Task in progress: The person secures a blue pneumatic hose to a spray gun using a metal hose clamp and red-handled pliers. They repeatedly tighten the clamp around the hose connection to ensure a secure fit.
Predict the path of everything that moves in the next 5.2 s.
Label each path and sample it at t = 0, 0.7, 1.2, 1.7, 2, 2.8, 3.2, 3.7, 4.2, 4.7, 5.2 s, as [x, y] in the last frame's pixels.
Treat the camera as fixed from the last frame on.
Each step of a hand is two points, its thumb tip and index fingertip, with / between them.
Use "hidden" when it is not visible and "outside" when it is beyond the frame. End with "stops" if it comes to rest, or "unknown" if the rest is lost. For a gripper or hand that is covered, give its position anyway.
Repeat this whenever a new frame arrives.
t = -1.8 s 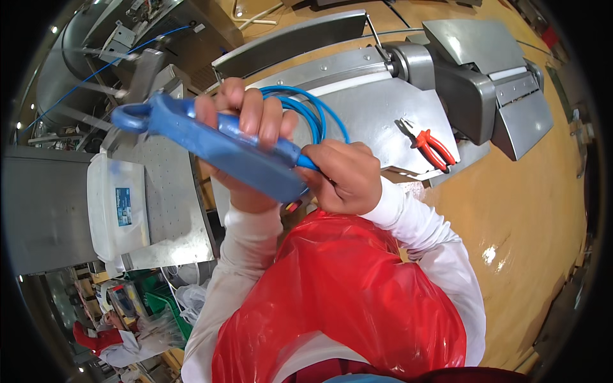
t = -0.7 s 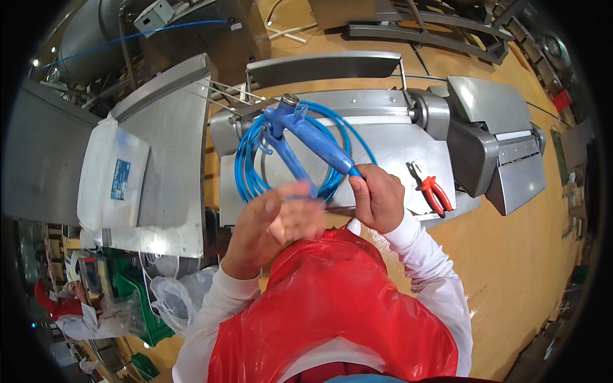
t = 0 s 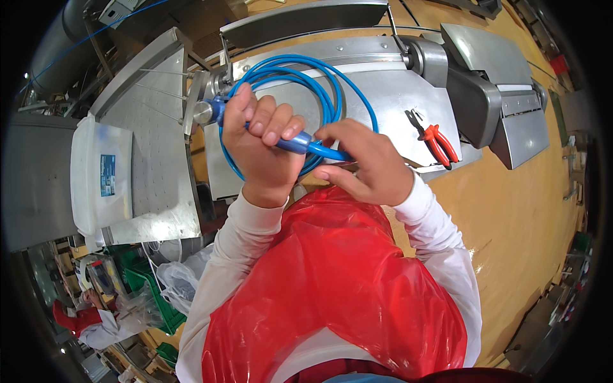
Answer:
blue spray gun: [247, 124] [231, 125] [224, 133] [219, 133] [216, 131] [249, 134] [248, 139] [267, 141] [286, 143] [329, 164] [335, 187]
coiled blue pneumatic hose: [328, 105] [338, 123] [339, 115] [338, 105] [340, 103] [324, 100] [323, 101] [338, 103] [341, 103] [327, 109] [334, 125]
small metal hose clamp: hidden hidden hidden hidden hidden [329, 140] [325, 139] [332, 143] [345, 147] [352, 162] [360, 175]
left hand: [239, 87]/[244, 117] [208, 94]/[214, 124] [205, 104]/[211, 137] [191, 105]/[203, 137] [182, 105]/[198, 139] [224, 101]/[243, 137] [222, 106]/[243, 141] [228, 114]/[263, 142] [264, 131]/[307, 131] [347, 177]/[351, 160] [359, 181]/[358, 183]
right hand: [319, 168]/[325, 139] [378, 134]/[380, 99] [340, 86]/[349, 62] [321, 65]/[326, 56] [355, 81]/[356, 69] [326, 153]/[331, 130] [327, 154]/[331, 128] [333, 162]/[332, 128] [338, 161]/[337, 134] [353, 171]/[348, 153] [366, 182]/[362, 168]

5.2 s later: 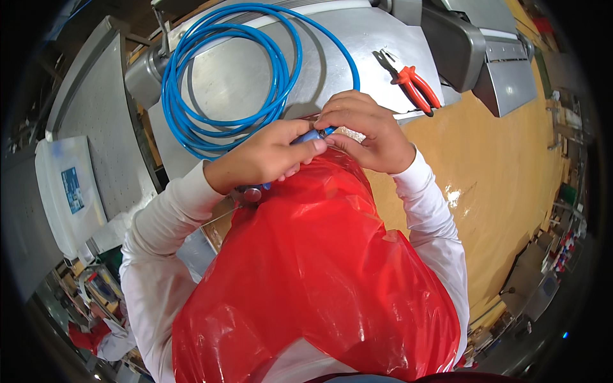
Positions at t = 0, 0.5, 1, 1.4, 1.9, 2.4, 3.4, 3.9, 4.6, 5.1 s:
blue spray gun: [292, 151] [287, 163] [292, 162] [290, 160] [285, 169] [283, 168] [285, 161] [274, 158] [269, 163] [271, 164]
coiled blue pneumatic hose: [281, 77] [286, 83] [291, 80] [291, 77] [288, 83] [287, 82] [287, 78] [283, 76] [278, 73] [264, 74]
small metal hose clamp: [322, 133] [320, 134] [322, 129] [318, 129] [303, 136] [305, 134] [305, 127] [294, 121] [288, 130] [292, 130]
red-handled pliers: [405, 77] [405, 77] [405, 77] [405, 77] [405, 77] [405, 77] [405, 77] [405, 77] [401, 77] [418, 90]
left hand: [320, 141]/[321, 142] [314, 139]/[323, 131] [319, 138]/[323, 131] [312, 133]/[316, 125] [302, 140]/[306, 133] [301, 139]/[306, 130] [299, 132]/[309, 123] [287, 127]/[297, 118] [277, 120]/[298, 130] [277, 119]/[303, 129]
right hand: [330, 140]/[322, 124] [341, 133]/[332, 115] [350, 120]/[338, 102] [366, 54]/[346, 63] [352, 50]/[343, 72] [347, 48]/[338, 68] [345, 40]/[338, 60] [331, 63]/[309, 71] [388, 90]/[401, 78] [421, 133]/[415, 120]

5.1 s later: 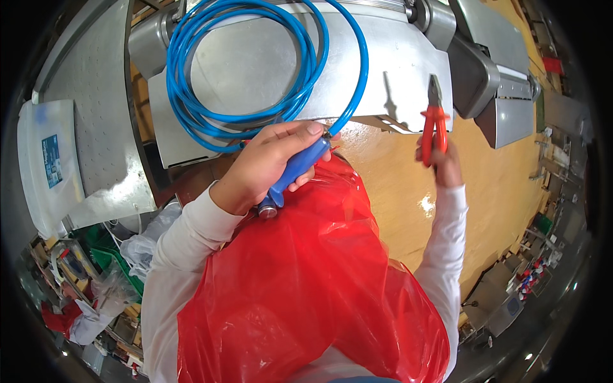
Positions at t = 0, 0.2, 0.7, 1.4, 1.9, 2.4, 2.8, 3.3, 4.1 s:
coiled blue pneumatic hose: [309, 69] [310, 61] [314, 73] [319, 75] [317, 74] [318, 76] [314, 74] [311, 79] [312, 83]
red-handled pliers: [435, 115] [414, 156] [378, 192] [376, 184] [378, 186] [378, 187] [375, 185] [374, 189] [375, 194]
left hand: [316, 122]/[335, 136] [316, 121]/[335, 135] [311, 117]/[328, 130] [314, 118]/[326, 132] [313, 122]/[325, 132] [315, 122]/[328, 131] [317, 122]/[324, 123] [323, 129]/[327, 121] [324, 139]/[328, 126]
right hand: [430, 155]/[426, 142] [405, 214]/[393, 181] [391, 229]/[395, 205] [383, 223]/[389, 195] [381, 226]/[391, 199] [386, 222]/[393, 200] [394, 222]/[397, 206] [387, 218]/[392, 207] [385, 231]/[389, 209]

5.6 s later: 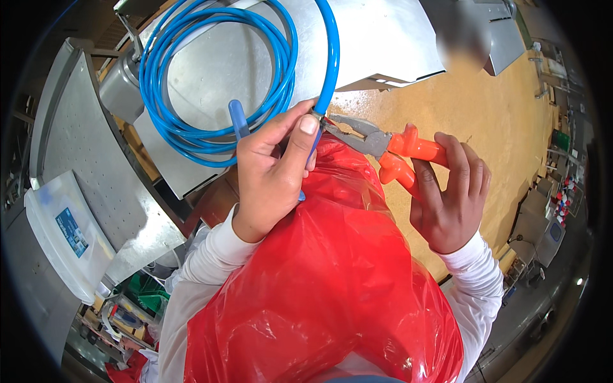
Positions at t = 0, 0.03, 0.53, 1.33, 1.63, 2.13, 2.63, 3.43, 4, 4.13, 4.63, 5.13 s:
blue spray gun: [311, 155] [311, 155] [311, 150] [310, 157] [310, 155] [301, 162] [298, 155] [296, 146] [304, 144] stops
small metal hose clamp: [318, 118] [318, 118] [320, 113] [320, 118] [317, 119] [315, 124] [314, 113] [317, 98] [321, 97] [322, 95] [325, 103] [326, 104]
red-handled pliers: [394, 151] [394, 153] [390, 150] [391, 156] [389, 169] [400, 162] [405, 145] [390, 137] [389, 142] [387, 148] [406, 134] [396, 140]
right hand: [426, 177]/[423, 156] [427, 179]/[424, 158] [415, 175]/[414, 154] [409, 198]/[404, 166] [438, 227]/[402, 211] [433, 189]/[422, 161] [436, 181]/[431, 154] [432, 175]/[428, 148] [418, 196]/[407, 162] [427, 214]/[398, 180] [437, 176]/[428, 145] [423, 177]/[422, 148]

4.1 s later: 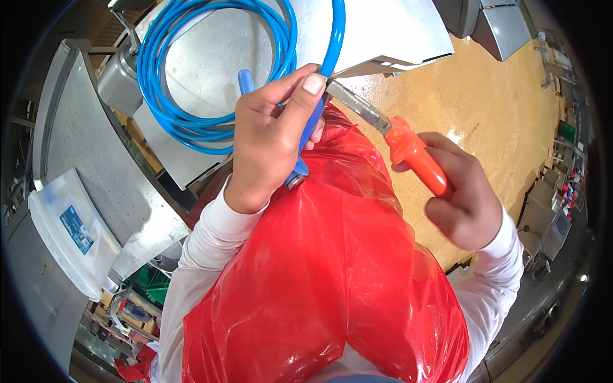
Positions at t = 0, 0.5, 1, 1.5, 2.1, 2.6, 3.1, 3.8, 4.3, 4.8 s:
blue spray gun: [308, 129] [308, 134] [309, 134] [308, 133] [309, 134] [309, 135] [310, 134] [300, 143] stops
small metal hose clamp: [325, 79] [328, 86] [329, 87] [324, 84] [327, 88] [326, 88] [327, 86] [318, 100] stops
red-handled pliers: [396, 133] [415, 119] [404, 125] [393, 139] [403, 127] [405, 127] [399, 132] [402, 150] [400, 143] [402, 143]
left hand: [313, 76]/[322, 73] [312, 83]/[324, 76] [314, 84]/[327, 78] [310, 84]/[324, 75] [309, 84]/[322, 80] [311, 84]/[324, 80] [312, 86]/[321, 74] [302, 93]/[319, 85] [303, 94]/[319, 79] [306, 96]/[319, 79]
right hand: [439, 203]/[408, 167] [448, 163]/[439, 129] [434, 164]/[433, 132] [453, 209]/[407, 188] [432, 164]/[432, 135] [435, 153]/[436, 135] [433, 190]/[416, 157] [443, 208]/[418, 165] [434, 188]/[432, 153] [433, 163]/[436, 154]

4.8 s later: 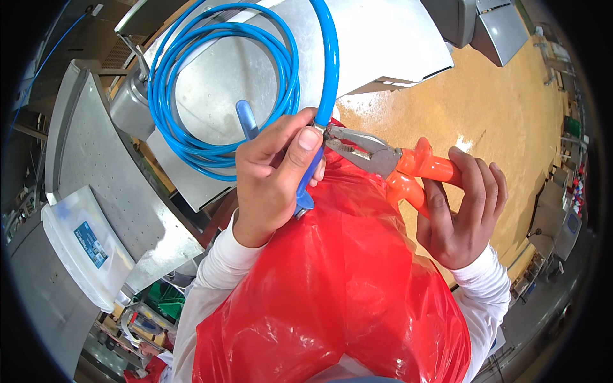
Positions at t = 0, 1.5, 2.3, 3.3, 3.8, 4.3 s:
blue spray gun: [307, 174] [305, 174] [307, 172] [313, 179] [294, 189] [298, 130]
coiled blue pneumatic hose: [288, 77] [289, 75] [288, 79] [292, 81] [292, 77] [296, 56]
small metal hose clamp: [320, 129] [315, 130] [316, 127] [322, 135] [304, 150] [318, 82]
red-handled pliers: [401, 169] [400, 182] [401, 161] [399, 179] [400, 176] [367, 53]
left hand: [307, 131]/[320, 111] [302, 131]/[315, 112] [301, 127]/[317, 108] [304, 140]/[321, 117] [287, 151]/[312, 126] [296, 65]/[322, 89]
right hand: [432, 186]/[434, 178] [445, 232]/[416, 201] [427, 187]/[429, 165] [456, 232]/[415, 221] [435, 221]/[423, 183] [345, 106]/[350, 80]

